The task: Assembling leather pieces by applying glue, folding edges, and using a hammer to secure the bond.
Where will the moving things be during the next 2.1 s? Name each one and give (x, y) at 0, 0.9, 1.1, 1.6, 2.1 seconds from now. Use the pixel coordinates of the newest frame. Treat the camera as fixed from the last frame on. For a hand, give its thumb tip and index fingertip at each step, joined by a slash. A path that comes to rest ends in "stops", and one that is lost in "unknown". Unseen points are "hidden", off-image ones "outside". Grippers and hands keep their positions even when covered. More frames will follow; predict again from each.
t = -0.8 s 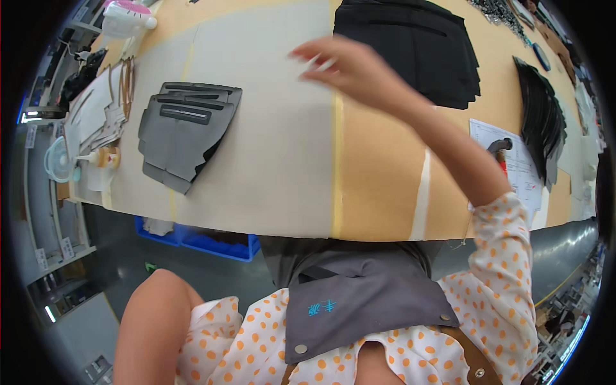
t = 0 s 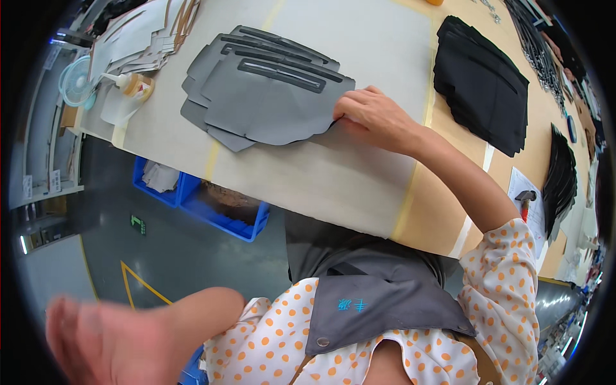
gray leather panel with zipper slot: (273, 101) (433, 207) (448, 209) (437, 202) (433, 196)
right hand: (341, 121)/(339, 118) (460, 189)/(464, 179) (423, 158)/(429, 143) (405, 155)/(405, 147) (406, 167)/(400, 151)

